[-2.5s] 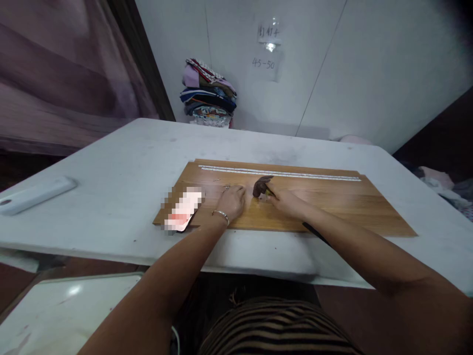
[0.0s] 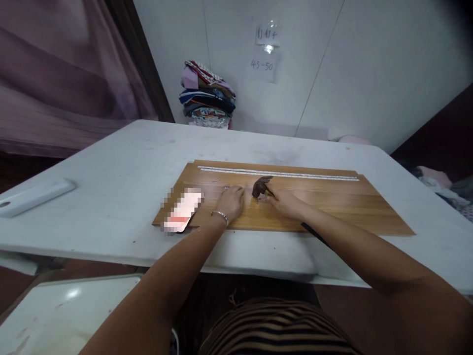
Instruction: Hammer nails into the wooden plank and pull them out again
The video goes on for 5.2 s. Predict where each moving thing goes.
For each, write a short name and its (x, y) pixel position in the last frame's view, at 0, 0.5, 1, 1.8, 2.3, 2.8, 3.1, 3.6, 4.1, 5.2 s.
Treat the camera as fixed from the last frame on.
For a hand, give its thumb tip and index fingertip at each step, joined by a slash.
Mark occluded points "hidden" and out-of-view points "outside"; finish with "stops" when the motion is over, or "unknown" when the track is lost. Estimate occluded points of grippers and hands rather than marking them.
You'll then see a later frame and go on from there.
claw hammer with black and yellow handle: (270, 192) (269, 194) (269, 192) (270, 193) (274, 190) (285, 186) (288, 186) stops
small metal nail: hidden hidden hidden hidden hidden hidden hidden hidden (219, 185) (233, 189)
left hand: (242, 195)/(245, 196) (242, 195)/(245, 197) (242, 195)/(245, 197) (242, 196)/(245, 199) (228, 190)/(232, 188) (219, 191)/(220, 186) (222, 192)/(224, 192) (221, 192)/(224, 194) (219, 190)/(222, 186) (233, 191)/(235, 191)
right hand: (265, 198)/(258, 187) (266, 199)/(258, 188) (266, 197)/(258, 187) (265, 198)/(259, 187) (271, 196)/(264, 183) (282, 192)/(276, 188) (283, 190)/(281, 191) (284, 190)/(285, 191) stops

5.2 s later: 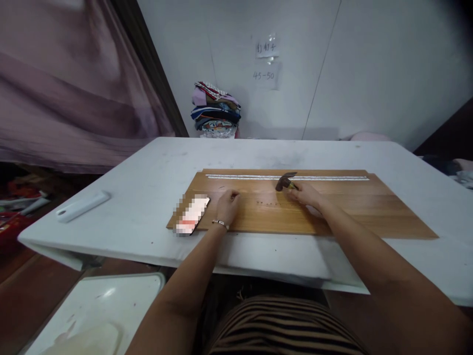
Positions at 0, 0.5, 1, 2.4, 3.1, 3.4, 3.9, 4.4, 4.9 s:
claw hammer with black and yellow handle: (292, 186) (292, 186) hidden (292, 187) (291, 192) (283, 194) (278, 197) stops
small metal nail: (238, 194) (249, 197) (261, 200) (261, 200) hidden hidden hidden hidden hidden

